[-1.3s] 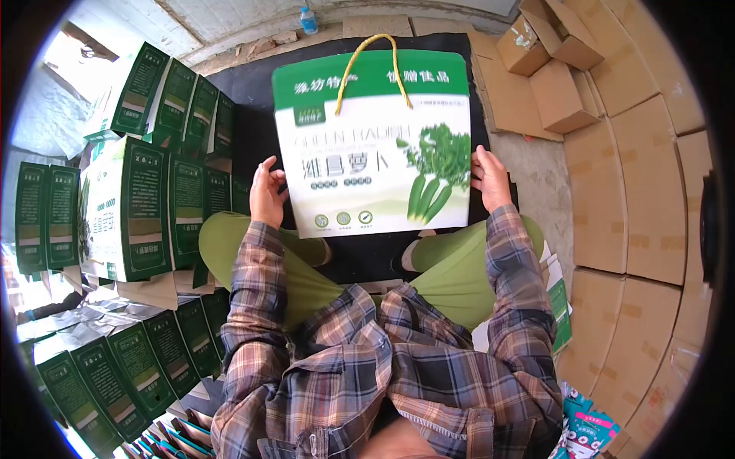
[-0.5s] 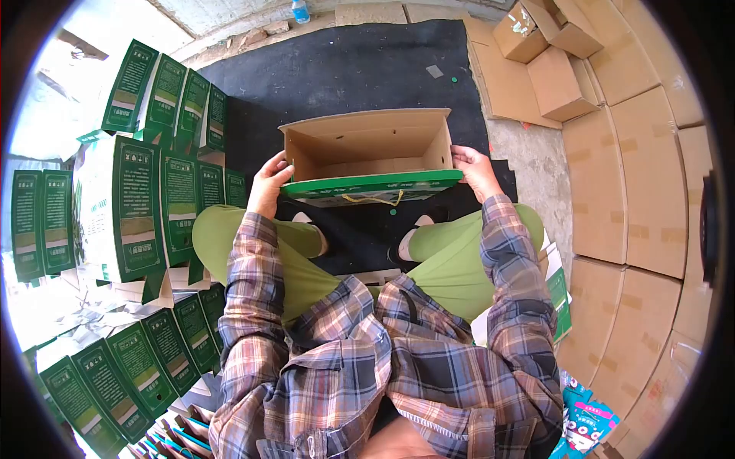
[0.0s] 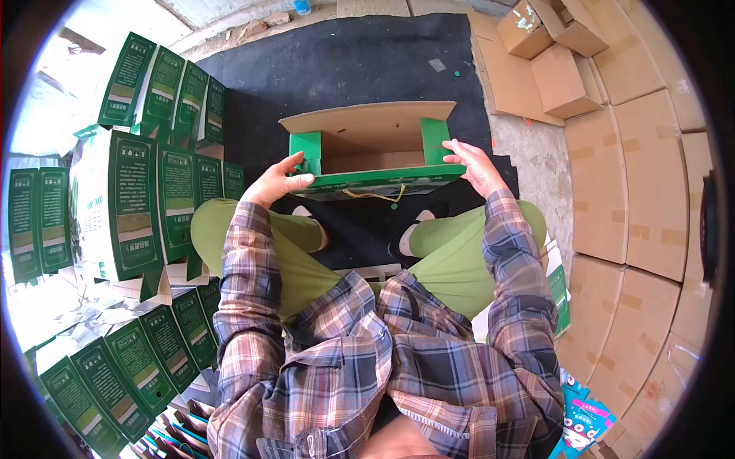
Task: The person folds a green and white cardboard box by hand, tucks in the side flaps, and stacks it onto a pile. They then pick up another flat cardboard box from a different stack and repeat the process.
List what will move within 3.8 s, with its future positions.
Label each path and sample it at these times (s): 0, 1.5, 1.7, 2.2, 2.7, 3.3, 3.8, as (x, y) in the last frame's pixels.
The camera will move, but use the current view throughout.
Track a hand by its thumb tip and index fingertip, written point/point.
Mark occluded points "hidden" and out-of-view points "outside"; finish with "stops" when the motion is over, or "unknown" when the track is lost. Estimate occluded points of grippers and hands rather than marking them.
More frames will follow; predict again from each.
green and white cardboard box: (371, 151) (381, 153) (379, 149) (378, 134) (217, 54) (89, 195) (96, 189)
left hand: (311, 174)/(302, 150) (341, 194)/(336, 147) (341, 199)/(341, 152) (344, 184)/(328, 145) (84, 170)/(97, 150) (56, 274)/(62, 261) (60, 275)/(64, 260)
right hand: (452, 139)/(443, 145) (425, 187)/(414, 143) (424, 188)/(412, 143) (448, 146)/(460, 111) (458, 145)/(460, 128) (448, 152)/(449, 133) unknown

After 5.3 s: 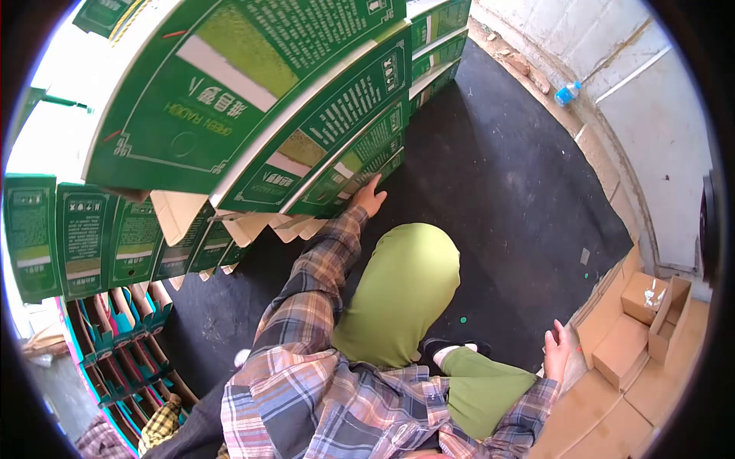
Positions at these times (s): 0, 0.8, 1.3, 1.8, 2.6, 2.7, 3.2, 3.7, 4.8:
green and white cardboard box: (230, 86) (179, 35) (202, 16) hidden hidden hidden hidden hidden hidden
green and white cardboard box: hidden hidden hidden outside outside outside outside outside (566, 403)
stack of green cardboard boxes: (345, 155) (289, 115) (283, 103) (321, 147) stops
left hand: (385, 191)/(378, 171) (340, 135)/(337, 130) (335, 137)/(320, 126) (406, 158)/(405, 141) (474, 306)/(489, 297) (471, 307)/(487, 298) (469, 305)/(484, 296) (486, 308)/(502, 297) (510, 235)/(511, 225)
right hand: (548, 329)/(557, 316) (543, 325)/(550, 312) (545, 331)/(553, 318) (573, 338)/(582, 327) (423, 437)/(418, 431) (417, 436)/(411, 429) (421, 437)/(420, 427) outside (587, 382)/(581, 374)

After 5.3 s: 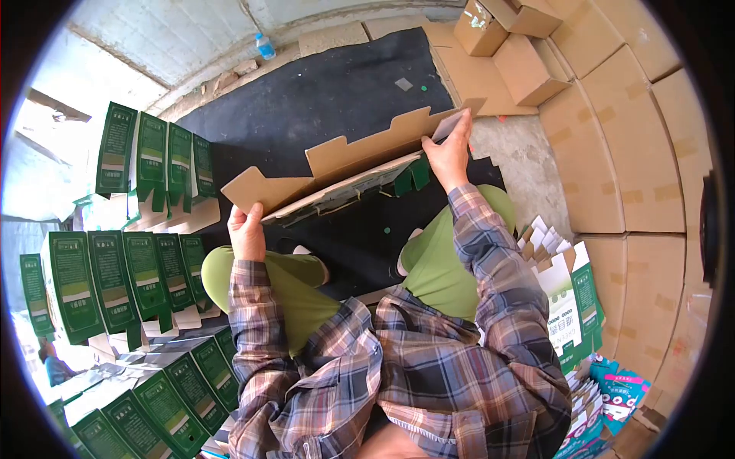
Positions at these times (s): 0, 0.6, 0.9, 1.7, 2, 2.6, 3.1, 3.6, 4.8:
green and white cardboard box: (350, 172) (318, 174) (331, 179) (331, 187) (323, 188) (318, 187) (321, 183) (324, 185) (310, 156)
left hand: (254, 202)/(251, 193) (220, 201)/(221, 194) (221, 198)/(193, 180) (285, 214)/(285, 190) (282, 210)/(281, 190) (272, 225)/(266, 185) (302, 210)/(296, 183) (310, 221)/(301, 194) (225, 193)/(238, 185)
right hand: (426, 134)/(470, 107) (443, 156)/(445, 120) (447, 164)/(446, 129) (439, 166)/(444, 135) (416, 171)/(415, 150) (414, 163)/(410, 151) (397, 199)/(392, 157) (401, 195)/(393, 170) (448, 126)/(429, 134)

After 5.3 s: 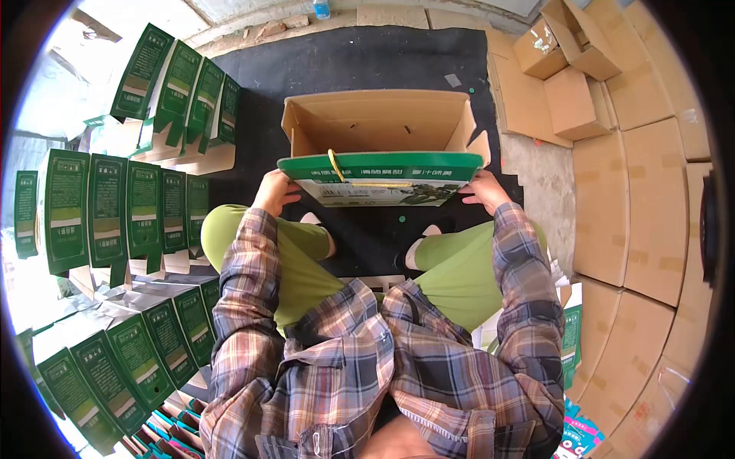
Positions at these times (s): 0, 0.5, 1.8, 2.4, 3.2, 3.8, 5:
green and white cardboard box: (381, 149) (385, 161) (383, 163) (385, 165) (379, 161) (377, 160) (380, 152)
left hand: (293, 165)/(300, 164) (331, 186)/(325, 143) (328, 200)/(319, 151) (332, 204)/(323, 153) (332, 186)/(318, 162) (321, 169)/(321, 151) (340, 207)/(340, 160)
right hand: (463, 170)/(459, 167) (485, 153)/(472, 172) (467, 169)/(471, 146) (461, 169)/(470, 148) (449, 147)/(447, 143) (437, 188)/(438, 152) (433, 193)/(423, 149)

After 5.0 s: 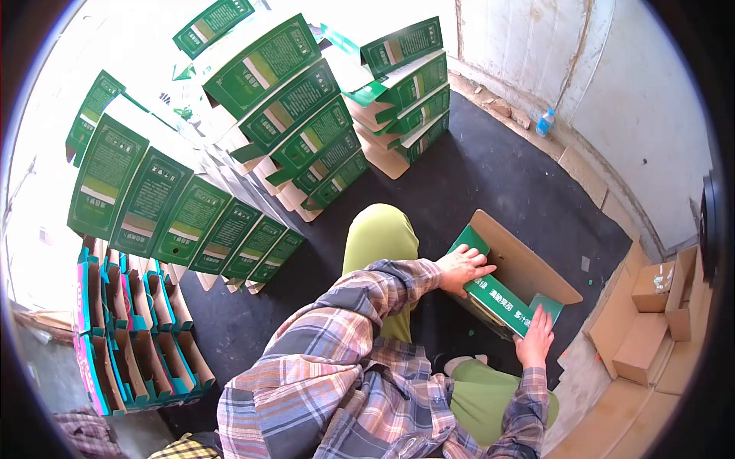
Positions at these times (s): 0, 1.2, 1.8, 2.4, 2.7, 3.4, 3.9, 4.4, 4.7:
green and white cardboard box: (505, 275) (264, 0) (222, 28) (228, 28) (263, 29) stops
left hand: (463, 292)/(494, 264) (200, 8)/(218, 3) (168, 49)/(183, 47) (177, 46)/(171, 45) (171, 37)/(155, 37) outside outside outside (553, 399)/(583, 407)
right hand: (518, 337)/(541, 303) (572, 348)/(581, 337) (581, 381)/(592, 372) (544, 425)/(552, 420) (508, 438)/(513, 437) (438, 458)/(437, 457) outside/(437, 456) outside outside

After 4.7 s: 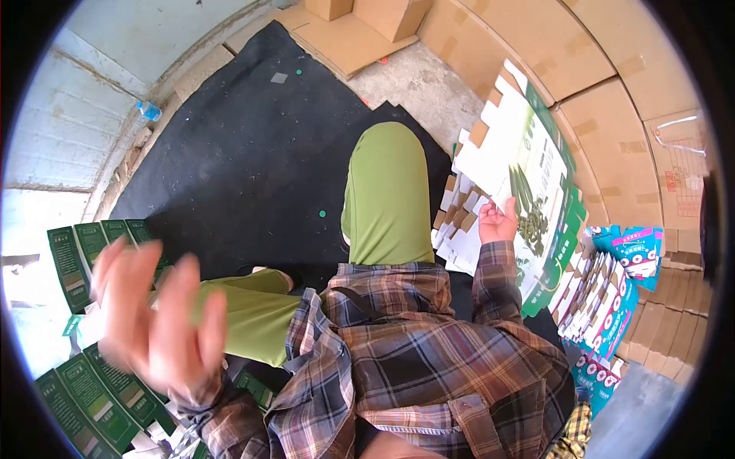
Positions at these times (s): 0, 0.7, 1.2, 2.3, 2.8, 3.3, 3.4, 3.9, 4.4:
green and white cardboard box: (523, 184) (95, 293) (155, 239) (146, 259) (155, 247) (138, 246) (153, 242) (141, 254) (147, 248)
left hand: (197, 283)/(177, 258) (151, 242)/(139, 227) (172, 240)/(170, 234) (192, 267)/(181, 260) (170, 270)/(162, 270) (205, 246)/(202, 234) (215, 253)/(210, 241) (187, 254)/(178, 244) (211, 241)/(187, 228)
right hand: (514, 195)/(505, 189) (397, 110)/(372, 120) (337, 89)/(334, 106) (318, 119)/(326, 82) (326, 130)/(314, 102) (335, 134)/(326, 106) (333, 135)/(327, 109) (298, 163)/(291, 146) (293, 149)/(287, 135)

